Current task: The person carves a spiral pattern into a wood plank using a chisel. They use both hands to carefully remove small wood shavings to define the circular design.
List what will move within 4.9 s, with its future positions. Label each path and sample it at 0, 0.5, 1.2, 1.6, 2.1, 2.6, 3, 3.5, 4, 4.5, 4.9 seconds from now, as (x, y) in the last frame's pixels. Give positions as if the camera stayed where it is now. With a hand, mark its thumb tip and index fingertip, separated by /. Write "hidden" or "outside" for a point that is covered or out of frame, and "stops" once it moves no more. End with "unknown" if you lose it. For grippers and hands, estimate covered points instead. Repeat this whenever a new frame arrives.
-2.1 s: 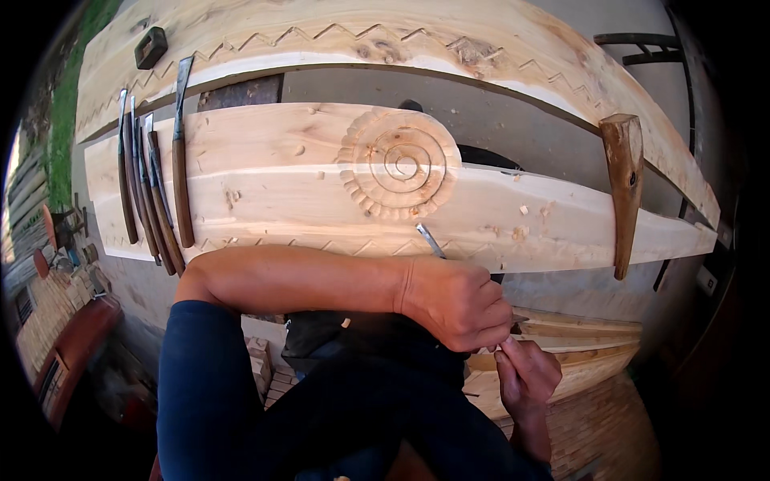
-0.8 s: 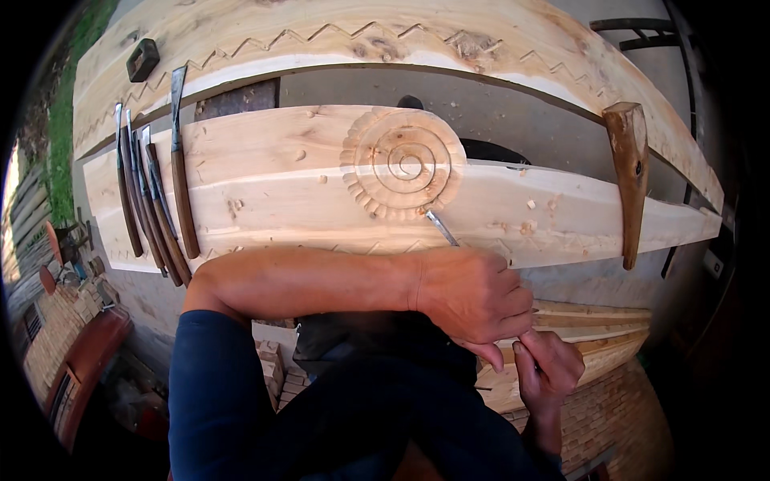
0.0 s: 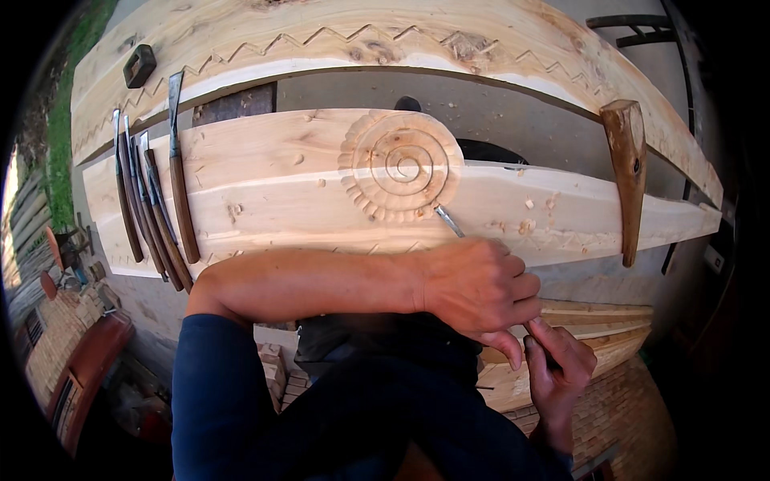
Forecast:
wooden-handled carving chisel: (496, 285) (497, 268) (516, 274) (518, 272) (524, 264) (523, 259) (521, 263) (530, 259) (523, 256) (515, 273) (518, 272)
left hand: (506, 360)/(507, 305) (523, 334)/(510, 294) (537, 309)/(531, 287) (539, 305)/(534, 283) (545, 287)/(537, 277) (542, 279)/(536, 270) (542, 302)/(531, 278) (550, 298)/(538, 272) (548, 290)/(529, 266) (529, 306)/(523, 292) (537, 301)/(526, 285)
right hand: (530, 339)/(534, 314) (538, 315)/(539, 301) (553, 321)/(556, 301) (556, 318)/(560, 294) (563, 309)/(563, 289) (565, 302)/(562, 290) (558, 310)/(561, 286) (674, 330)/(642, 282) (624, 278)/(593, 258) (545, 327)/(555, 306) (554, 320)/(559, 300)

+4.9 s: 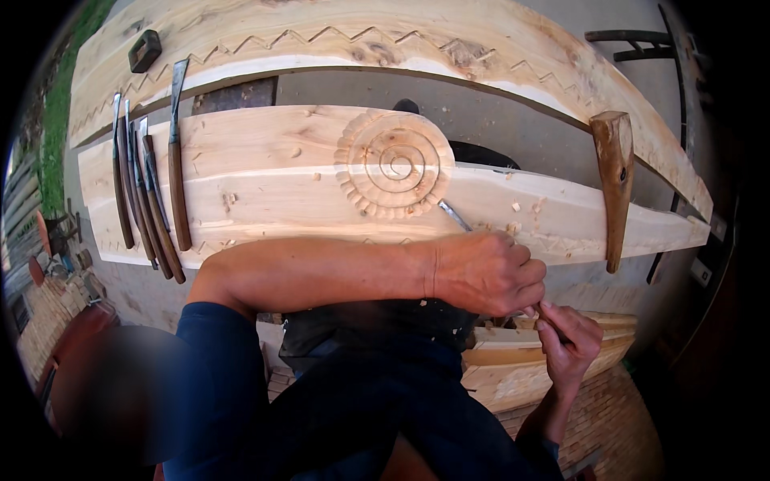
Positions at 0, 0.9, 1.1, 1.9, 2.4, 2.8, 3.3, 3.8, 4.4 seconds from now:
wooden-handled carving chisel: (503, 272) (509, 256) (511, 249) (502, 267) (528, 246) (528, 244) (525, 242) (527, 239) (516, 234)
left hand: (521, 301)/(511, 284) (538, 291)/(525, 269) (540, 286)/(526, 264) (521, 307)/(517, 284) (544, 265)/(558, 246) (541, 263)/(556, 245) (549, 263)/(542, 249) (551, 263)/(542, 251) (541, 259)/(532, 247)
right hand: (538, 321)/(543, 300) (554, 293)/(554, 273) (552, 282)/(552, 262) (534, 320)/(539, 295) (570, 291)/(576, 264) (574, 287)/(577, 259) (577, 280)/(576, 257) (572, 278)/(572, 260) (556, 274)/(559, 256)

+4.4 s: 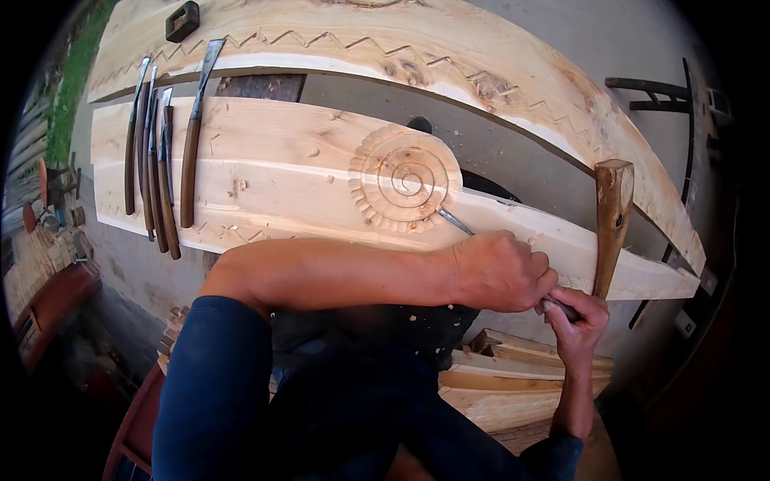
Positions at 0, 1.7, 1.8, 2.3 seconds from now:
wooden-handled carving chisel: (508, 263) (512, 261) (510, 264) (501, 287)
left hand: (529, 290)/(521, 278) (533, 286)/(529, 277) (531, 288)/(528, 279) (516, 316)/(520, 302)
right hand: (541, 307)/(546, 290) (551, 300)/(557, 284) (549, 305)/(555, 289) (529, 338)/(537, 320)

